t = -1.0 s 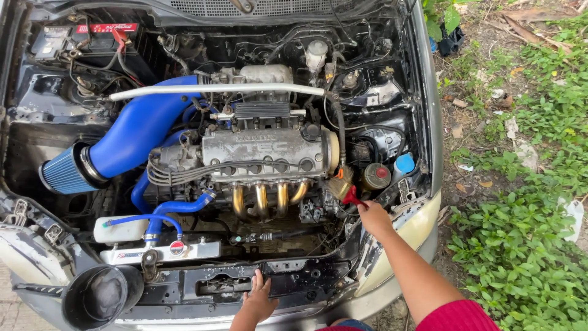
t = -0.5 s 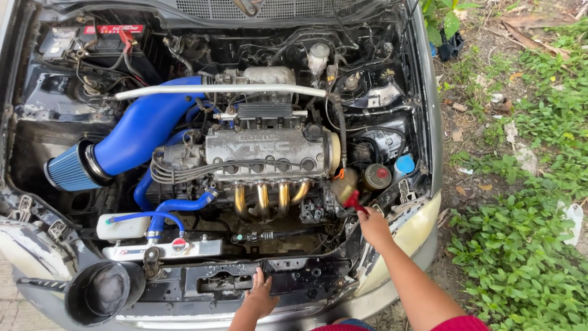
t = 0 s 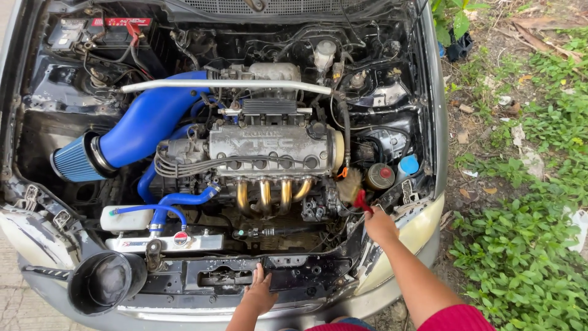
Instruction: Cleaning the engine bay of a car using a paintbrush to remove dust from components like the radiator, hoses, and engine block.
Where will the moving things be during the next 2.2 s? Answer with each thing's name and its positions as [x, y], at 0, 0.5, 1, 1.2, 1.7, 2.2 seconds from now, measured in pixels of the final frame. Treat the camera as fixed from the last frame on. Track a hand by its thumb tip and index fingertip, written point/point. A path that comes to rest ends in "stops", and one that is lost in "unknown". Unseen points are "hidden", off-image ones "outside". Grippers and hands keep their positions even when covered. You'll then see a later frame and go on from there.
red-handled paintbrush: [356, 197] [347, 200] [347, 198] [342, 170] [334, 190] [304, 225]
right hand: [368, 210]/[368, 212] [360, 214]/[362, 209] [360, 218]/[363, 207] [354, 196]/[358, 183] [348, 204]/[348, 202] [323, 231]/[322, 229]

